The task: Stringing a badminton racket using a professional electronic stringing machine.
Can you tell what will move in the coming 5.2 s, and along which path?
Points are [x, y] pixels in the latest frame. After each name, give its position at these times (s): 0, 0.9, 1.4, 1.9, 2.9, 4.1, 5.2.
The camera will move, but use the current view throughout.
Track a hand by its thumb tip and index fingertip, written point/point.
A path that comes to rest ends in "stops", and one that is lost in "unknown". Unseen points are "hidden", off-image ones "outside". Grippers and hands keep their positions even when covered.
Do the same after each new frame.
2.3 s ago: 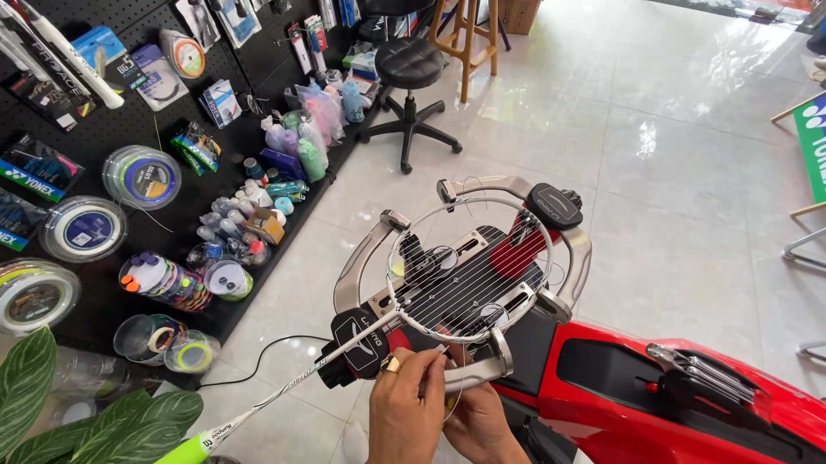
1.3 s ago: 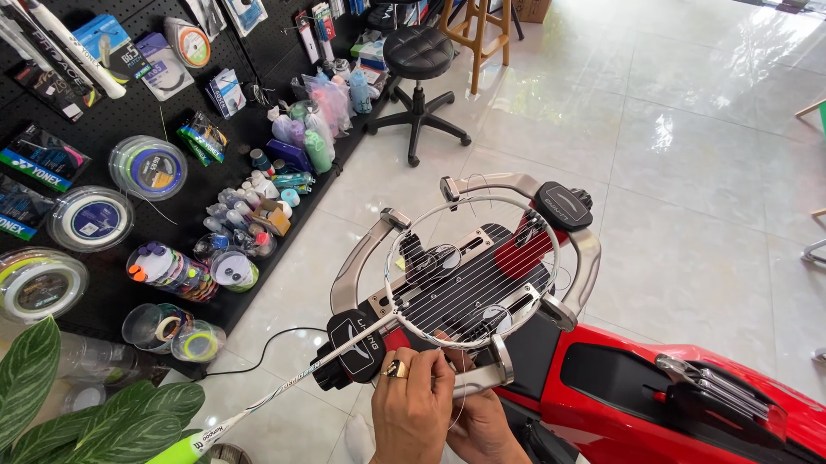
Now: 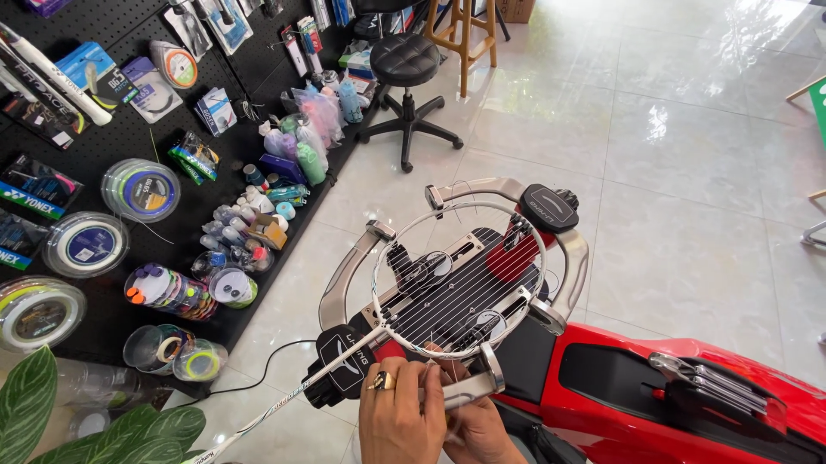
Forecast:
stringing machine turntable with silver mounting arms: [450, 291] [454, 295] [454, 295] [437, 301] [430, 299] stops
thin white racket string: [434, 361] [446, 290] [474, 385] [475, 343] [445, 362] [454, 345] [439, 352]
left hand: [433, 369]/[422, 371] [440, 272]/[442, 275] [503, 435]/[499, 433] [444, 425]/[453, 423] [438, 367]/[449, 361] [449, 375]/[451, 367] [440, 365]/[450, 360]
right hand: [441, 401]/[436, 355] [462, 426]/[449, 428] [488, 387]/[467, 384] [471, 349]/[477, 345] [449, 366]/[451, 349] [455, 348]/[449, 334] [440, 362]/[439, 345]

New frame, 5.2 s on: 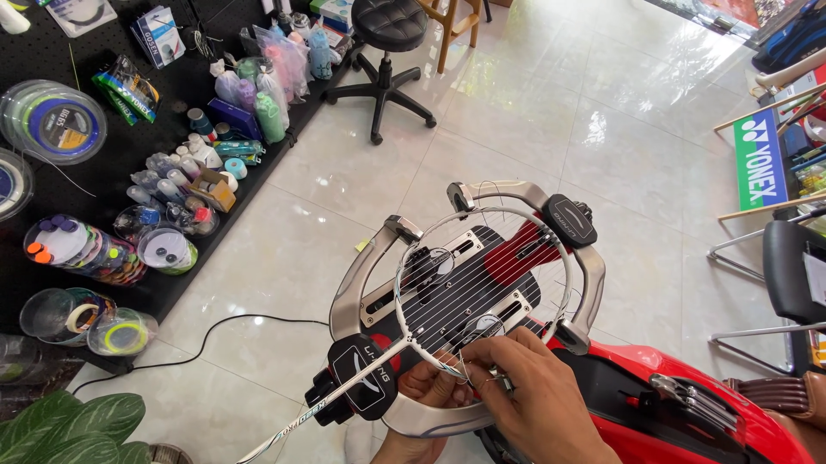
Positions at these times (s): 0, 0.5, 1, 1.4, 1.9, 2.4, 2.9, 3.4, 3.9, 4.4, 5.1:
thin white racket string: [458, 357] [461, 357] [481, 362] [489, 349] [484, 342] [475, 350] [464, 363] [465, 362] [464, 358] [465, 356] [460, 362]
right hand: [475, 373]/[471, 354] [475, 364]/[478, 355] [522, 336]/[508, 338] [513, 361]/[495, 320] [495, 350]/[497, 337] [487, 364]/[488, 350] [478, 375]/[475, 361] [482, 378]/[488, 367] [479, 369]/[476, 355] [480, 364]/[472, 346] [482, 372]/[467, 358]

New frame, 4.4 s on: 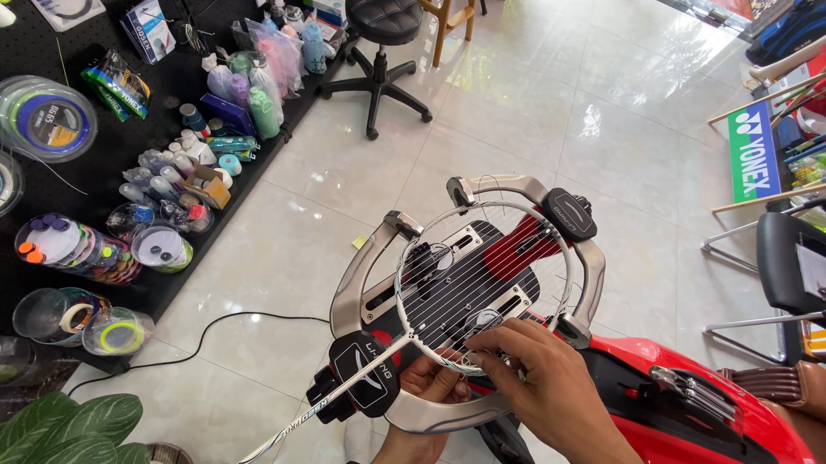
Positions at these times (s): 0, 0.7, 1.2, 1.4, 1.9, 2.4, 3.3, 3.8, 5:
thin white racket string: [465, 351] [460, 357] [454, 359] [455, 359] [459, 350] [452, 363] [461, 366] [463, 362] [462, 356]
left hand: [452, 364]/[455, 351] [462, 361]/[464, 355] [460, 361]/[463, 354] [462, 358]/[470, 352] [456, 386]/[449, 360] [462, 371]/[459, 356] [445, 386]/[443, 387] [442, 382]/[441, 381] [429, 376]/[434, 372]
right hand: [480, 359]/[472, 341] [482, 367]/[467, 353] [484, 375]/[454, 353] [480, 370]/[453, 350] [474, 359]/[466, 348] [474, 363]/[464, 355] [482, 354]/[487, 368] [482, 344]/[491, 364] [487, 335]/[494, 356]

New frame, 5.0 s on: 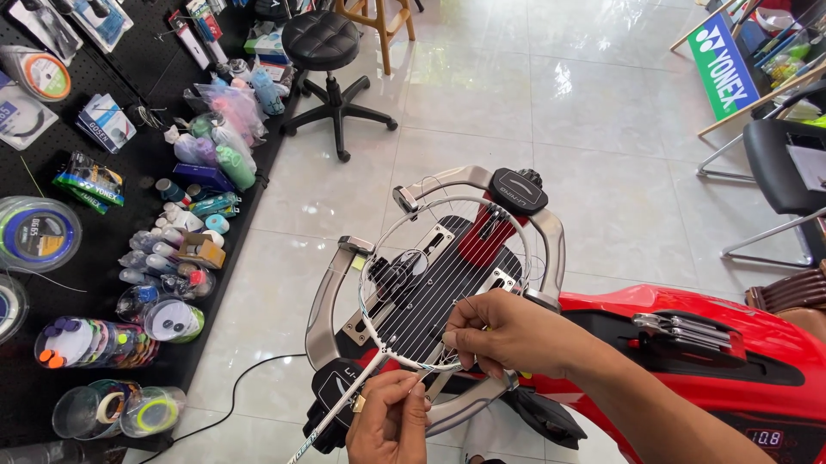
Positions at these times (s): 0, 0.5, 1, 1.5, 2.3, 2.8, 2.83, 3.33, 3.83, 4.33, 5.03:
left hand: [414, 389]/[418, 384] [415, 389]/[417, 387] [416, 389]/[418, 387] [416, 389]/[418, 385] [424, 393]/[423, 388] [433, 405]/[430, 395] [433, 405]/[430, 395] [433, 408]/[433, 406] [438, 415]/[439, 407] [451, 420]/[453, 407] [455, 417]/[454, 410]

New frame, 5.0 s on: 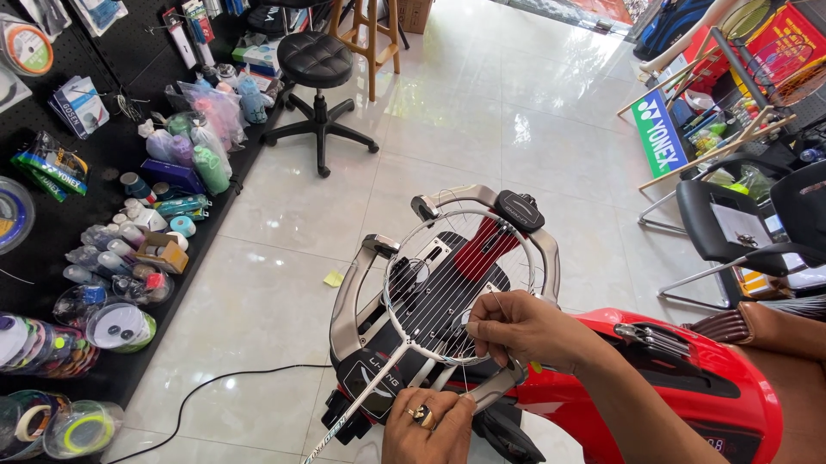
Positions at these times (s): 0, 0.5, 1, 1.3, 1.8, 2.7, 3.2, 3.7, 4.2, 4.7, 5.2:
thin white racket string: [465, 362] [465, 362] [461, 361] [464, 363] [480, 361] [473, 346] [464, 328] [463, 336] [457, 340] [460, 361] [460, 362]
yellow-handled stringing awl: [534, 365] [535, 365] [536, 366] [534, 367] [537, 362] [542, 360] [545, 362] [493, 309] [486, 305] stops
left hand: [470, 410]/[469, 403] [468, 409]/[468, 403] [457, 402]/[456, 392] [466, 411]/[468, 397] [499, 402]/[500, 386] [474, 374]/[472, 359] [455, 320]/[452, 313] [451, 339]/[446, 328] [447, 352]/[443, 343] [455, 398]/[453, 390] [456, 398]/[455, 392]

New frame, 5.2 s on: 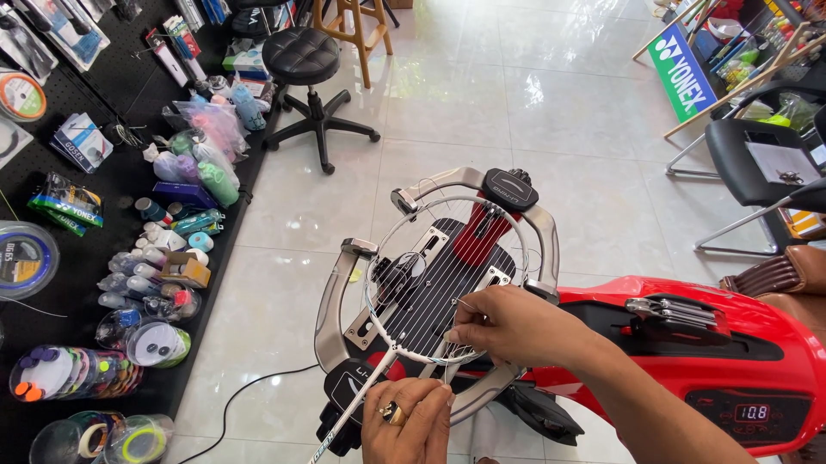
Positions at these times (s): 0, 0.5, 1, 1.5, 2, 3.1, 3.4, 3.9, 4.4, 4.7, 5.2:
thin white racket string: [448, 363] [447, 362] [447, 361] [448, 360] [448, 360] [439, 350] [444, 346] [446, 328] [466, 326] [465, 343] [446, 361]
yellow-handled stringing awl: [466, 305] [467, 305] [467, 305] [467, 302] [468, 303] hidden hidden [495, 306] [531, 302] hidden hidden
left hand: [448, 399]/[446, 393] [448, 399]/[447, 392] [448, 397]/[446, 389] [451, 396]/[447, 387] [449, 397]/[447, 388] [436, 378]/[430, 367] [444, 373]/[437, 361] [448, 349]/[430, 327] [453, 340]/[449, 334] [455, 334]/[456, 329] outside/[469, 460]
right hand: [452, 337]/[471, 346] [450, 336]/[472, 345] [453, 336]/[471, 344] [455, 335]/[472, 343] [453, 334]/[472, 342] [445, 334]/[461, 337] [448, 340]/[434, 323] [456, 334]/[432, 313] [482, 324]/[466, 309] [470, 351]/[451, 300] [444, 326]/[439, 327]

